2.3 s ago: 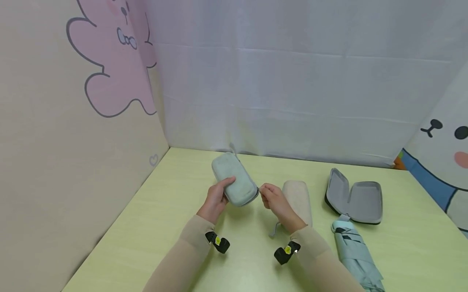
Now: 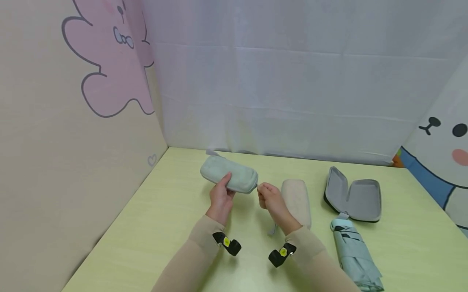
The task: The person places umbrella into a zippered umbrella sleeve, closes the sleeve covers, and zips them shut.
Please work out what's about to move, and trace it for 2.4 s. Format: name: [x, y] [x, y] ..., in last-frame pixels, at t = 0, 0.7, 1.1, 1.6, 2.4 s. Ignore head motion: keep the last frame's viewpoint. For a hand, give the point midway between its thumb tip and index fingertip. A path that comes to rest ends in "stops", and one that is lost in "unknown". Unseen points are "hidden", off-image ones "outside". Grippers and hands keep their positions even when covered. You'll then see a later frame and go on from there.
mint green zippered case: [229, 174] [227, 173] [234, 173] [241, 173] [240, 172]
right hand: [258, 190] [252, 193] [264, 185] [272, 182] [265, 186]

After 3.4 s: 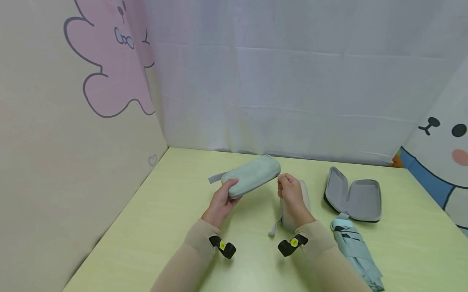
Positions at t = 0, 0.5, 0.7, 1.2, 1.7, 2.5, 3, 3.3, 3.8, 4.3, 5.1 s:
mint green zippered case: [251, 176] [251, 177] [251, 177] [253, 176] [252, 173] [254, 172] [256, 181] [256, 189] [251, 189] [247, 185] [243, 182]
left hand: [236, 179] [235, 181] [236, 181] [238, 181] [239, 179] [243, 178] [249, 191] [253, 193] [250, 188] [244, 184] [239, 180]
right hand: [279, 180] [275, 184] [274, 184] [269, 187] [261, 188] [266, 187] [274, 186] [273, 185] [269, 187] [269, 192] [268, 192]

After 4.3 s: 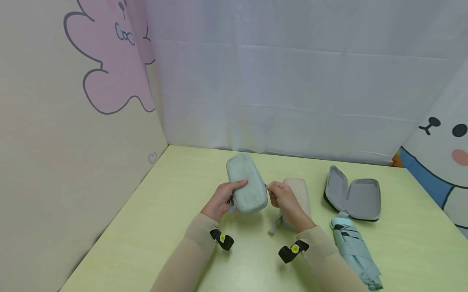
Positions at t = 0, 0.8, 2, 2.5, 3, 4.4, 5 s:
mint green zippered case: [247, 183] [243, 180] [237, 176] stops
left hand: [245, 182] [239, 179] [234, 174] stops
right hand: [269, 190] [268, 191] [265, 191] [272, 187] [270, 188] [266, 190] [259, 194]

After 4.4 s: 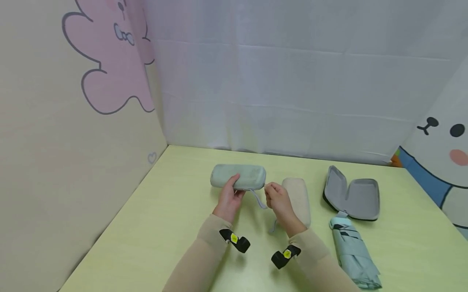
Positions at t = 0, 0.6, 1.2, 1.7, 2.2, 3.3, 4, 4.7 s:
mint green zippered case: [238, 177] [238, 177] [239, 177] [237, 185] [231, 195] stops
folded light blue umbrella: [355, 252] [355, 252] [355, 252] [355, 252] [355, 252] [356, 251] [354, 252] [345, 231]
left hand: [238, 175] [237, 174] [237, 175] [233, 182] [227, 192] [345, 244] [348, 249] [341, 230]
right hand: [265, 190] [259, 194] [252, 197] [262, 202] [302, 197] unknown

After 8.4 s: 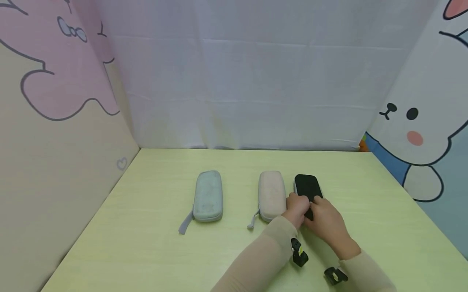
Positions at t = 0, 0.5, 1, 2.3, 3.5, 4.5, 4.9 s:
black zippered case with gray lining: [309, 195] [313, 200] [314, 198] [296, 187] [296, 194] [300, 204] [301, 209]
right hand: [306, 214] [325, 206] [322, 202] [318, 201] [316, 196] [322, 191] [325, 189]

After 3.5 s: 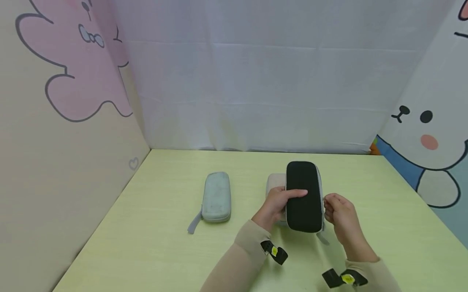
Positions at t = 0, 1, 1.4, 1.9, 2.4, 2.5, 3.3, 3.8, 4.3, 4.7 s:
black zippered case with gray lining: [304, 196] [308, 206] [309, 211] [310, 216] [311, 218] [312, 218] [322, 181] [315, 166] [294, 173] [291, 176]
left hand: [304, 191] [309, 202] [310, 206] [310, 212] [311, 216] [313, 216] [294, 180] [287, 173] stops
right hand: [325, 198] [331, 193] [333, 191] [336, 190] [338, 190] [341, 189] [365, 188] [353, 193] [328, 199] [325, 204]

